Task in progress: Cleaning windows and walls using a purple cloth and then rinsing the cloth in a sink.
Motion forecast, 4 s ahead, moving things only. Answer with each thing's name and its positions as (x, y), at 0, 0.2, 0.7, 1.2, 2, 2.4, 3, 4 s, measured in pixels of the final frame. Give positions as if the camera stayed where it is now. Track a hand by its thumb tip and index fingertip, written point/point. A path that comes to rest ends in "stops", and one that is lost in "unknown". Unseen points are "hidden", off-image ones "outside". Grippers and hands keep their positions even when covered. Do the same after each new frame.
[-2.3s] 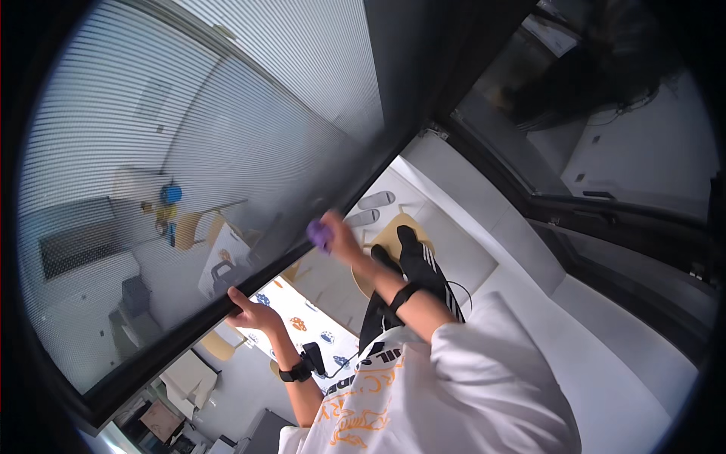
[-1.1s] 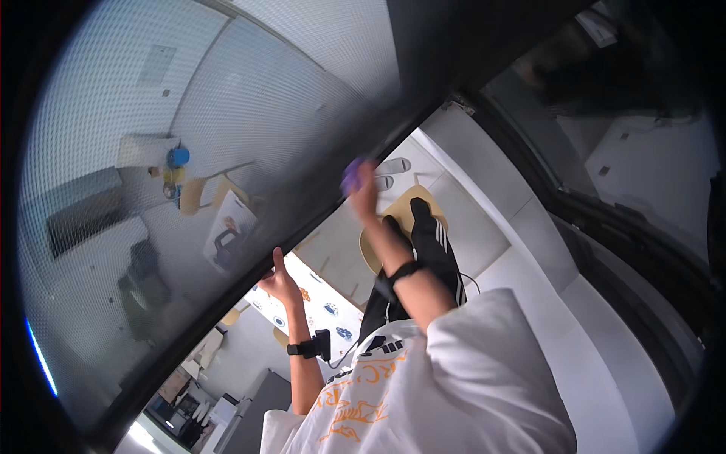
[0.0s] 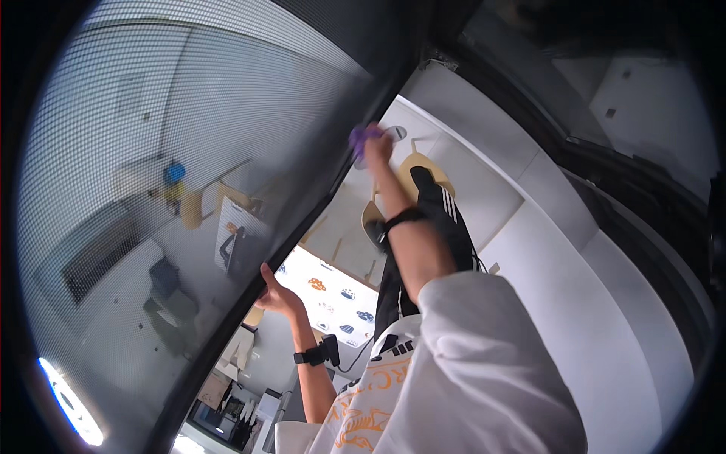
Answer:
purple cloth: (361, 141) (438, 53) (358, 175) (366, 145) (469, 125) (372, 165) (410, 54) (391, 317)
dark-framed mesh window screen: (210, 182) (218, 167) (211, 151) (214, 149) (215, 101) (221, 111) (195, 122) (212, 111)
left hand: (263, 261)/(262, 263) (267, 255)/(270, 257) (272, 254)/(276, 258) (273, 255)/(274, 258) (285, 253)/(285, 245) (321, 240)/(322, 245) (319, 262)/(325, 254) (348, 207)/(355, 216)
right hand: (372, 127)/(371, 124) (439, 52)/(438, 48) (362, 165)/(361, 166) (370, 141)/(371, 132) (473, 123)/(475, 106) (362, 157)/(378, 124) (417, 39)/(425, 38) (398, 318)/(390, 272)

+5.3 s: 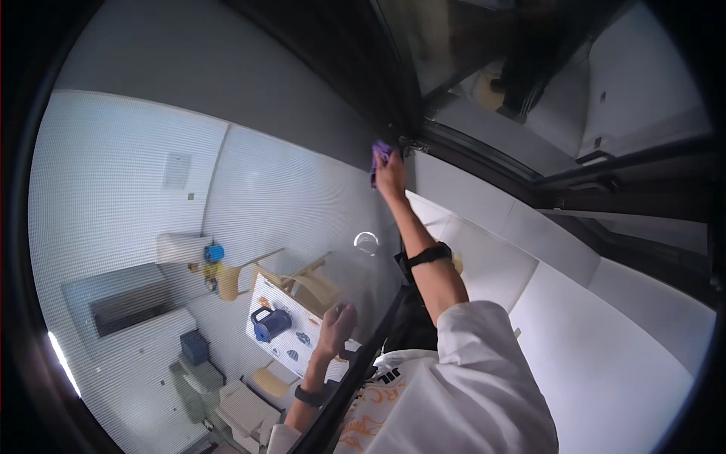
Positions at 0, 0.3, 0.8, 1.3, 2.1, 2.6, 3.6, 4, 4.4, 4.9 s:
purple cloth: (380, 158) (303, 117) (386, 157) (389, 158) (399, 281) (339, 329) (214, 268) (176, 331) (349, 119) (195, 318)
dark-framed mesh window screen: (221, 221) (237, 219) (252, 208) (283, 202) (247, 247) (248, 241) (199, 282) (183, 270) (165, 255) (139, 230)
left hand: (350, 305)/(353, 313) (309, 233)/(325, 212) (309, 228)/(329, 186) (347, 294)/(351, 268) (366, 273)/(366, 252) (340, 281)/(349, 262) (133, 338)/(174, 257) unknown
right hand: (377, 146)/(387, 143) (299, 123)/(310, 97) (384, 153)/(397, 146) (389, 159)/(396, 146) (395, 279)/(400, 260) (332, 327)/(333, 299) (218, 279)/(192, 244) (167, 302)/(133, 276) (339, 113)/(352, 91) (200, 325)/(164, 279)

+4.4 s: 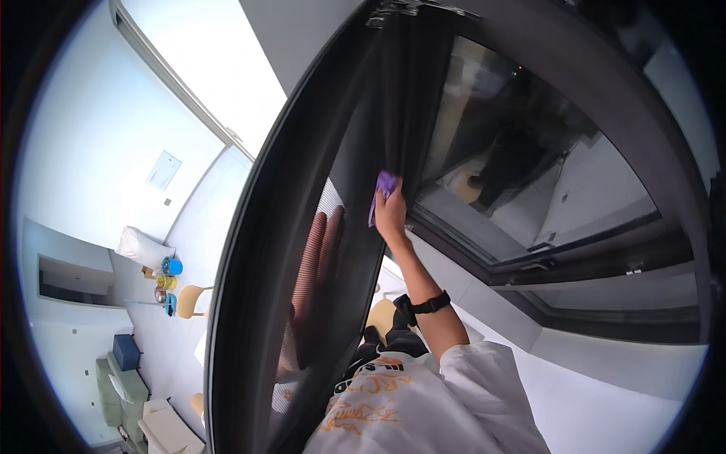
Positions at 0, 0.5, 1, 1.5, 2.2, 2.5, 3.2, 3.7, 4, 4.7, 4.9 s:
purple cloth: (383, 191) (312, 288) (371, 188) (366, 252) (366, 236) (377, 223) (357, 305) (278, 376) (320, 252) (409, 317) (391, 379)
dark-framed mesh window screen: (322, 237) (331, 215) (329, 233) (320, 243) (300, 244) (287, 247) (254, 231) (270, 245) (288, 251) (301, 247) (298, 237)
right hand: (379, 184)/(390, 171) (303, 297)/(300, 254) (361, 184)/(370, 165) (360, 250)/(370, 236) (362, 233)/(380, 221) (378, 218)/(392, 211) (358, 293)/(364, 293) (284, 392)/(271, 359) (308, 274)/(335, 218) (412, 311)/(412, 294) (391, 379)/(388, 354)

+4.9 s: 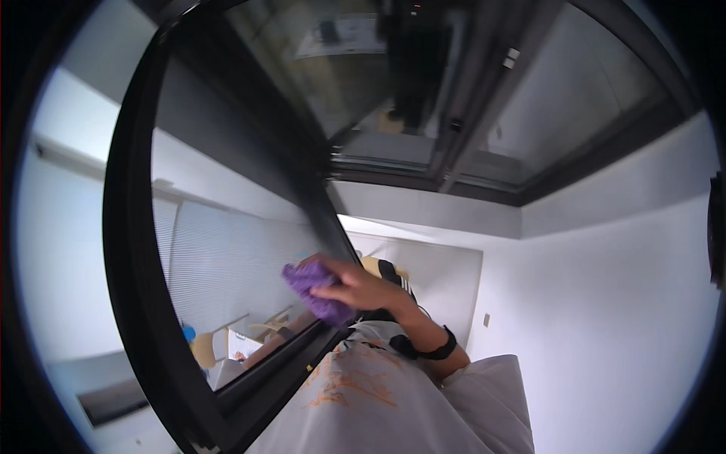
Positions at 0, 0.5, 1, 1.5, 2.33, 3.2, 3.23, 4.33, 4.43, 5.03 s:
purple cloth: (318, 292) (321, 225) (394, 173) (558, 72) (535, 97) (503, 78) (505, 70) (490, 36) (488, 27) (434, 35)
dark-framed mesh window screen: (238, 227) (258, 182) (342, 158) (374, 132) (357, 119) (358, 115) (363, 113) (375, 111) (381, 68) (351, 74)
left hand: (337, 282)/(343, 284) (368, 260)/(374, 263) (409, 231)/(414, 235) (428, 207)/(432, 215) (420, 203)/(419, 202) (430, 191)/(426, 193) (432, 188)/(428, 190) (451, 188)/(461, 199) (450, 187)/(459, 197) (280, 190)/(290, 191)
right hand: (315, 290)/(303, 267) (327, 229)/(313, 195) (483, 189)/(484, 179) (544, 77)/(603, 51) (525, 97)/(545, 78) (496, 85)/(510, 64) (498, 76)/(517, 55) (476, 36)/(496, 19) (471, 27)/(494, 7) (425, 39)/(449, 13)

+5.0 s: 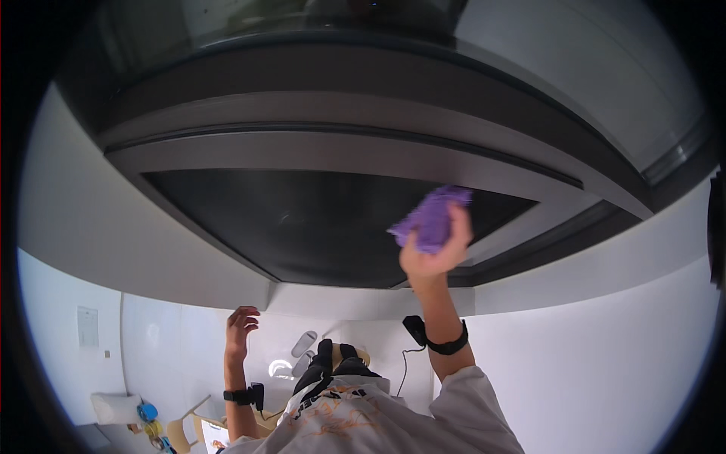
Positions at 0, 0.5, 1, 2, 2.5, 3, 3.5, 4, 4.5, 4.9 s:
purple cloth: (431, 219) (171, 197) (484, 218) (303, 218) (369, 233) (230, 230) (440, 259) (225, 244) (427, 268) (307, 255)
left hand: (248, 308)/(257, 308) (204, 302)/(209, 293) (196, 215)/(170, 188) (305, 243)/(297, 216) (349, 250)/(351, 226) (236, 247)/(231, 238) (426, 266)/(434, 256) (216, 259)/(212, 251) (420, 275)/(423, 269) (293, 264)/(293, 257)
right hand: (420, 216)/(451, 199) (173, 203)/(161, 174) (478, 211)/(500, 207) (305, 234)/(310, 213) (350, 235)/(365, 225) (241, 240)/(239, 222) (426, 255)/(446, 254) (220, 255)/(219, 239) (417, 268)/(435, 265) (295, 259)/(306, 250)

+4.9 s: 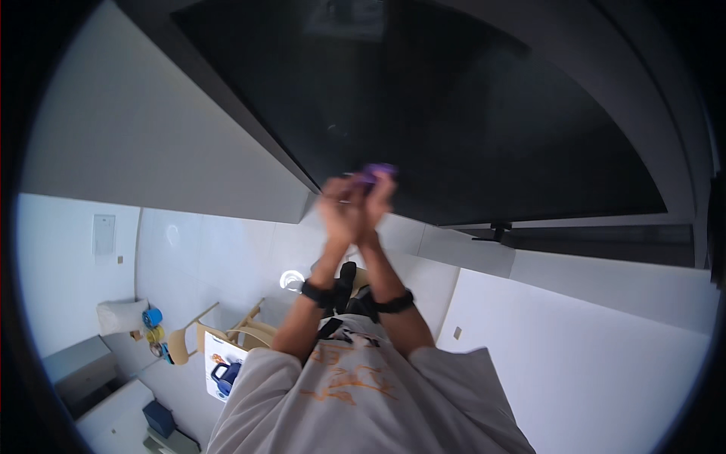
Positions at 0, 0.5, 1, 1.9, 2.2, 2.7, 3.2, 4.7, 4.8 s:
purple cloth: (375, 176) (372, 180) (504, 201) (359, 144) (324, 141) (290, 111) (345, 195) (327, 192) (326, 192)
left hand: (358, 184)/(359, 175) (379, 186)/(378, 180) (465, 221)/(473, 208) (291, 222)/(296, 216) (305, 232)/(311, 228) (302, 218)/(307, 206) (305, 230)/(311, 220) (332, 259)/(335, 255) (332, 257)/(334, 252)
right hand: (359, 178)/(375, 170) (379, 184)/(390, 171) (491, 195)/(511, 189) (356, 154)/(336, 133) (322, 149)/(299, 135) (300, 133)/(243, 97) (348, 193)/(342, 182) (331, 201)/(320, 190) (329, 198)/(318, 187)

